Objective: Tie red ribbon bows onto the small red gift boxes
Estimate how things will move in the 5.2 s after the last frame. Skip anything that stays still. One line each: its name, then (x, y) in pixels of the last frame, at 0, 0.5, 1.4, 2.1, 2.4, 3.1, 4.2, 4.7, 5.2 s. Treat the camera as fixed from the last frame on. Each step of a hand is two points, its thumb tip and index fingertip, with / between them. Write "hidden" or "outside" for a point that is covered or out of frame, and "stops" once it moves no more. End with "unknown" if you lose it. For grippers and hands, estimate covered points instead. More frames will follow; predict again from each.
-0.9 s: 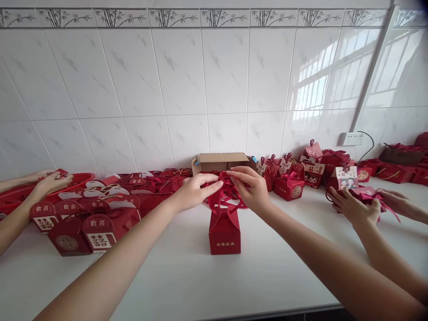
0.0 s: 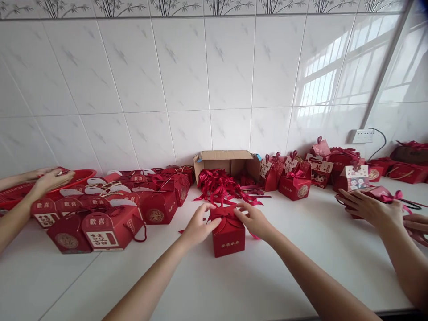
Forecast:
small red gift box: (228, 235) (229, 234) (233, 242) (232, 244) (232, 245) (231, 247) (230, 248) (230, 248) (229, 252)
red satin ribbon: (227, 216) (229, 217) (242, 213) (234, 217) (232, 218) (231, 209) (229, 218) stops
left hand: (219, 217)/(216, 211) (220, 211)/(212, 225) (235, 223)/(220, 216) (220, 220)/(216, 213) (222, 224)/(214, 235) (232, 194)/(235, 198) (229, 222)/(224, 224) (228, 222)/(226, 222) (227, 219)/(225, 217)
right hand: (236, 209)/(235, 209) (242, 212)/(248, 228) (252, 208)/(250, 216) (234, 216)/(232, 223) (233, 218)/(232, 226) (230, 218)/(229, 232) (234, 218)/(231, 218) (231, 225)/(228, 226) (230, 223)/(230, 233)

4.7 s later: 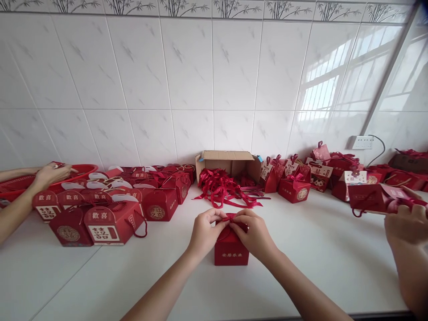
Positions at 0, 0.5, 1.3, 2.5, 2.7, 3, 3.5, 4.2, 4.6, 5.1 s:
small red gift box: (231, 244) (230, 248) (232, 255) stops
red satin ribbon: (229, 218) (230, 219) (234, 229) (229, 239) (228, 239) (229, 239) (230, 238) (230, 238) (231, 237) (234, 233)
left hand: (229, 219)/(227, 219) (229, 217)/(226, 215) (225, 225)/(228, 225) (217, 231)/(223, 229) (219, 236)/(222, 233) (230, 217)/(226, 230) (229, 230)/(225, 239) (229, 230)/(218, 236) (228, 227)/(221, 230) (238, 227)/(234, 232)
right hand: (232, 223)/(228, 224) (231, 220)/(230, 231) (247, 233)/(238, 224) (242, 231)/(225, 240) (243, 229)/(225, 241) (241, 231)/(226, 242) (240, 236)/(227, 242) (237, 238)/(226, 242) (238, 237)/(227, 241) (244, 224)/(237, 227)

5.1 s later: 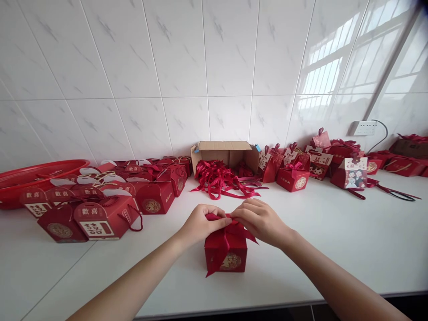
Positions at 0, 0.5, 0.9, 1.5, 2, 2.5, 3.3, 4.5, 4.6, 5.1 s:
small red gift box: (226, 249) (224, 253) (226, 254) (226, 254) (226, 254) (226, 254) (226, 256) stops
red satin ribbon: (229, 226) (230, 230) (232, 228) (232, 227) (232, 230) (231, 228) (231, 229) (233, 234) stops
left hand: (233, 220)/(230, 225) (233, 228)/(227, 229) (232, 231)/(227, 225) (232, 225)/(228, 227) (233, 230)/(220, 232) (234, 229)/(224, 232) (233, 230)/(223, 231) (232, 231)/(218, 229) (232, 231)/(218, 229) (232, 234)/(222, 230)
right hand: (239, 216)/(233, 220) (251, 218)/(245, 224) (248, 222)/(241, 212) (238, 211)/(239, 219) (237, 206)/(245, 219) (245, 225)/(240, 219) (241, 222)/(243, 226) (237, 211)/(245, 222) stops

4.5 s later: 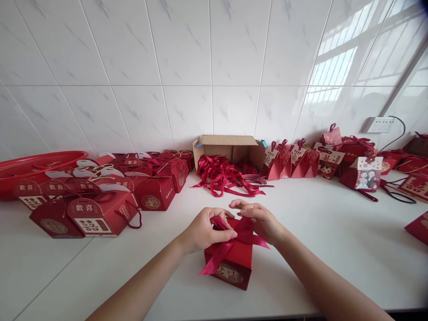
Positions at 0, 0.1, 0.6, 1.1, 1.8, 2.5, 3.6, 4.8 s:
small red gift box: (229, 260) (229, 261) (230, 262) (346, 175) stops
red satin ribbon: (236, 235) (236, 235) (237, 236) (348, 163) stops
small red gift box: (155, 193) (155, 193) (155, 193) (155, 193) (155, 193) (188, 200) (220, 214) (225, 213)
red satin ribbon: hidden hidden hidden hidden hidden hidden (292, 177) (259, 207)
left hand: (238, 235)/(222, 233) (237, 235)/(222, 233) (238, 238)/(227, 234) (209, 201)/(222, 204) (199, 201)/(190, 191) (189, 206)/(181, 192) (212, 226)/(214, 200) (227, 199)/(229, 195)
right hand: (243, 213)/(252, 226) (243, 213)/(252, 225) (243, 212)/(252, 228) (277, 231)/(255, 199) (292, 244)/(298, 229) (290, 236)/(293, 231) (358, 113)/(307, 134) (235, 188)/(244, 198)

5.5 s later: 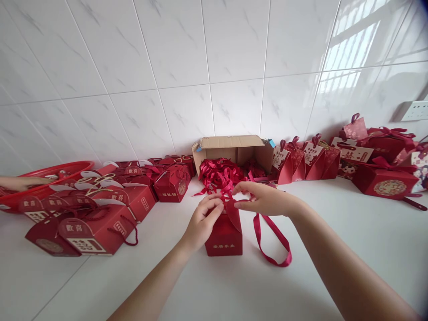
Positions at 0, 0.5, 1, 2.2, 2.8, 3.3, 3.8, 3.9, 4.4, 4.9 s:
small red gift box: (224, 231) (226, 234) (227, 240) (233, 248) (233, 258) stops
red satin ribbon: (264, 227) (256, 223) (269, 216) (255, 245) (236, 213) (235, 229) (240, 224) (240, 224) (237, 220) (237, 224)
left hand: (222, 204)/(226, 214) (226, 223)/(224, 205) (214, 220)/(221, 201) (211, 209)/(214, 219) (202, 204)/(200, 210) (210, 228)/(199, 238) unknown
right hand: (236, 204)/(230, 199) (242, 183)/(244, 183) (301, 146)/(286, 166) (218, 213)/(222, 223) (256, 213)/(254, 205) (267, 237)/(267, 229) (257, 270)/(251, 267) (262, 256)/(255, 238) (277, 221)/(279, 221) (293, 202)/(292, 201)

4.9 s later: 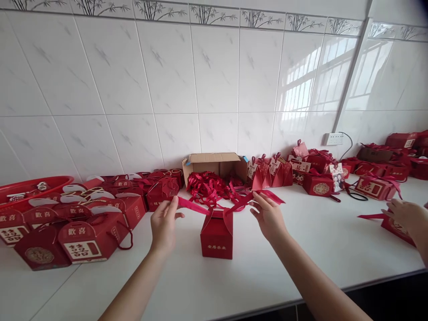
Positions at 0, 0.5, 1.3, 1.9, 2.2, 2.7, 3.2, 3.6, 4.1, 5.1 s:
small red gift box: (217, 236) (217, 236) (217, 236) (217, 236) (217, 236) (220, 248) stops
red satin ribbon: (221, 210) (219, 207) (219, 218) (217, 193) (216, 192) (221, 217) (219, 229) (222, 230) (222, 230) (244, 222)
left hand: (179, 198)/(179, 204) (194, 167)/(199, 163) (205, 165)/(207, 158) (215, 187)/(214, 172) (205, 176)/(213, 176) (170, 207)/(169, 199) (202, 226)/(204, 222) (212, 228)/(205, 226) (214, 228)/(204, 234) (224, 226)/(219, 208)
right hand: (254, 194)/(255, 194) (239, 163)/(239, 167) (232, 164)/(234, 169) (227, 185)/(217, 187) (229, 192)/(218, 191) (274, 205)/(269, 210) (238, 230)/(233, 220) (233, 226)/(238, 234) (234, 225)/(241, 236) (249, 217)/(248, 227)

